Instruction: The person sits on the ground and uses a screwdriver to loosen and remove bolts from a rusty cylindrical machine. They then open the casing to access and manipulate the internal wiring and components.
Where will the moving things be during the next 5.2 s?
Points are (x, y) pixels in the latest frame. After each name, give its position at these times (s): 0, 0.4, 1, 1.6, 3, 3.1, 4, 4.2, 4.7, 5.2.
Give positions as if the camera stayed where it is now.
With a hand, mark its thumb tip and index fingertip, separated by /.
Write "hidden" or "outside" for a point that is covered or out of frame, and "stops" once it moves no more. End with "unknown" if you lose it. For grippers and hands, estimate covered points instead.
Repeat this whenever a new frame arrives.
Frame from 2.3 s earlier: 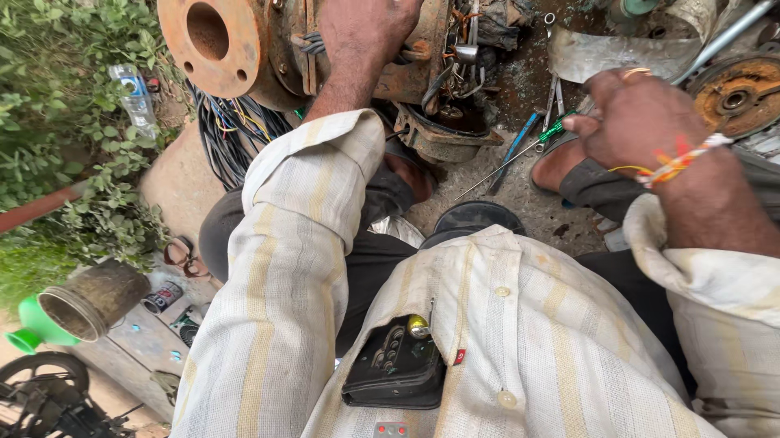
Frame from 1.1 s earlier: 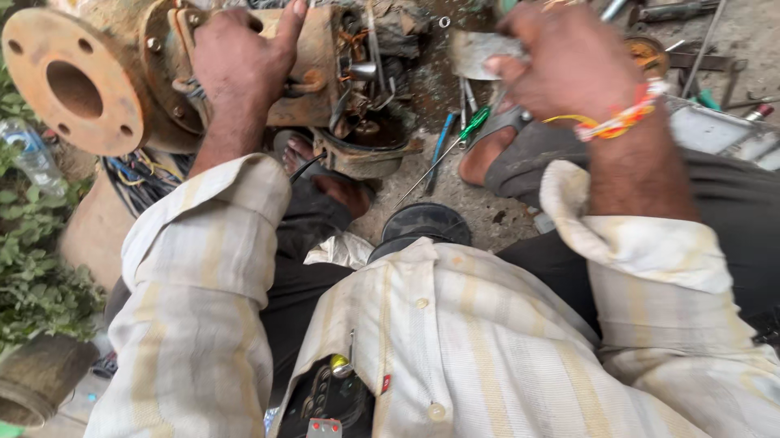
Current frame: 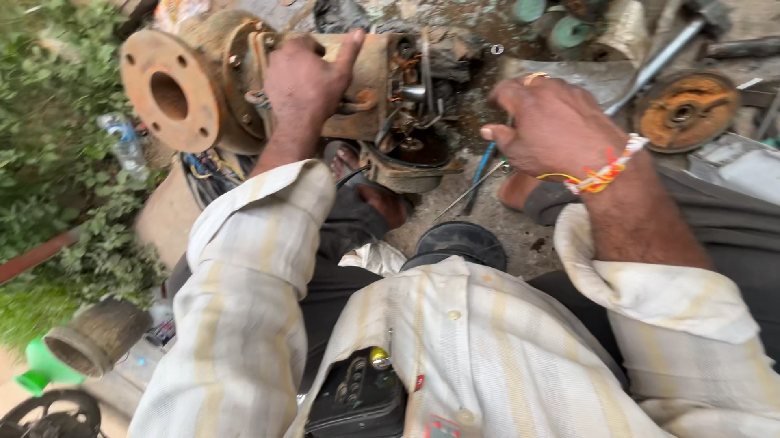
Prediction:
left hand: (361, 36)/(316, 58) (359, 39)/(317, 56) (358, 39)/(318, 57) (359, 41)/(317, 59) (353, 41)/(313, 58) (353, 43)/(314, 60) (354, 37)/(316, 61) (362, 29)/(323, 61) (362, 11)/(339, 38) (345, 28)/(313, 34)
right hand: (484, 133)/(503, 105) (494, 129)/(513, 97) (497, 126)/(514, 94) (513, 114)/(531, 77) (495, 113)/(516, 80) (495, 113)/(516, 80) (504, 115)/(522, 80) (506, 110)/(524, 82) (526, 105)/(546, 70) (521, 96)/(542, 67)

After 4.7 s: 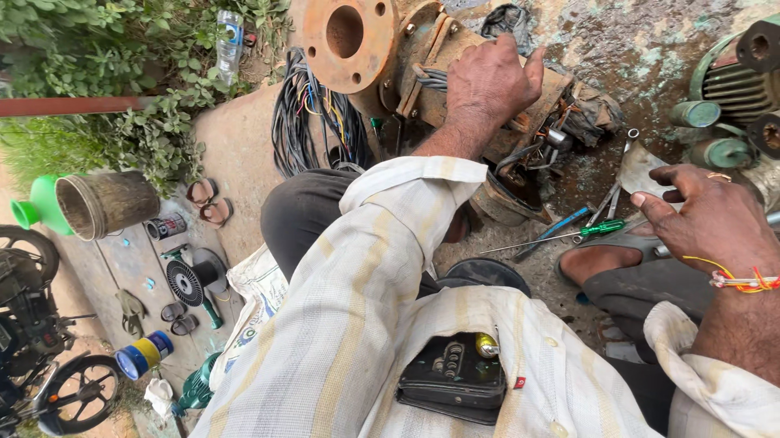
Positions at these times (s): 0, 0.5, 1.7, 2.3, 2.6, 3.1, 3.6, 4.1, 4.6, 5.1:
left hand: (538, 54)/(501, 64) (514, 60)/(481, 51) (497, 62)/(464, 52) stops
right hand: (636, 198)/(666, 177) (643, 190)/(672, 174) (631, 188)/(662, 183) (506, 197)/(512, 161) (512, 199)/(505, 152) (518, 202)/(502, 166) (495, 158)/(500, 150) (502, 158)/(507, 157) (501, 162)/(508, 158) (493, 161)/(507, 165)

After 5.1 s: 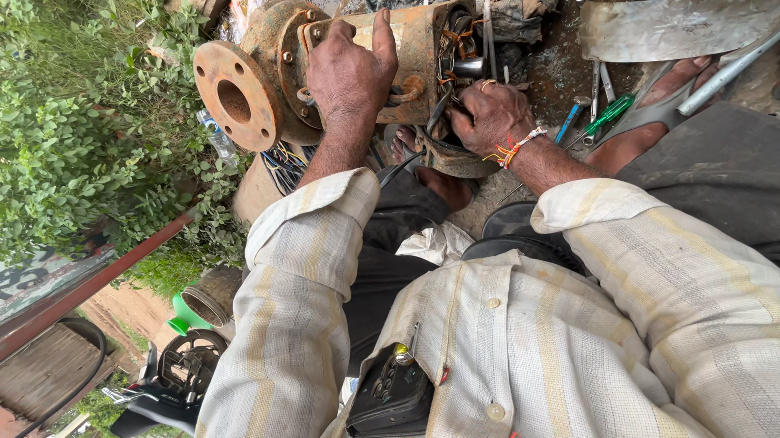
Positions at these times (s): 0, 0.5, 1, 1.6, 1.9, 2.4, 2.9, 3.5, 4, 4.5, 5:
left hand: (380, 21)/(350, 34) (381, 19)/(350, 34) (383, 20)/(350, 36) (387, 19)/(354, 38) (386, 21)/(356, 41) (388, 20)/(355, 37) (405, 8)/(375, 28) outside/(388, 6) outside/(389, 8) outside/(389, 8) (397, 10)/(370, 31)
right hand: (449, 112)/(467, 106) (451, 108)/(465, 110) (467, 72)/(452, 36) (461, 83)/(456, 34) (456, 46)/(464, 16) (457, 45)/(455, 10) (452, 20)/(462, 7) outside outside outside (486, 16)/(490, 7)

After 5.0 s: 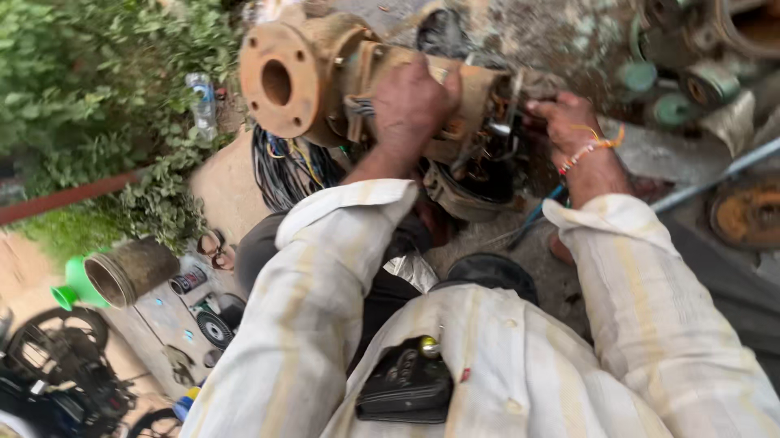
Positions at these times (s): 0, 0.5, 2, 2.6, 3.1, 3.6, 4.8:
rusty cylindrical pump motor: (384, 91) (386, 94) (400, 87) (399, 89) (375, 94) (389, 89) (377, 148)
left hand: (455, 66)/(423, 74) (434, 71)/(400, 73) (425, 74)/(393, 81) (427, 73)/(395, 85) (425, 61)/(390, 63) (432, 73)/(415, 63) (281, 157)/(258, 131)
right hand: (522, 99)/(525, 93) (493, 98)/(495, 101) (476, 158)/(481, 145) (460, 166)/(480, 158) (510, 150)/(533, 145) outside unknown

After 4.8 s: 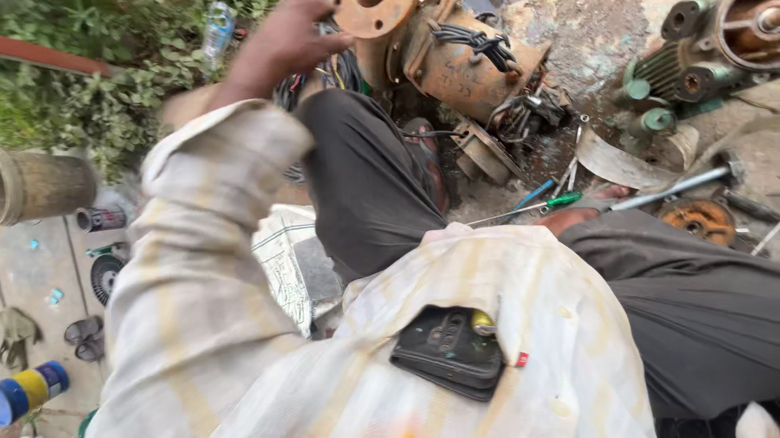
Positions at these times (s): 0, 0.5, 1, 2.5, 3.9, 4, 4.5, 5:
rusty cylindrical pump motor: (445, 55) (445, 55) (450, 37) hidden (445, 65) stops
round metal end cover: (485, 152) (485, 152) (485, 152) (485, 152) (496, 173) (499, 173) (498, 185) (495, 197)
grey power cable: (427, 134) (427, 134) (427, 134) (427, 134) (380, 146) (398, 131) (426, 164) (455, 165)
short steel spanner: (564, 180) (564, 180) (567, 179) (578, 175) (552, 159) stops
left hand: (350, 44)/(331, 18) (358, 58)/(353, 35) outside/(409, 6) unknown

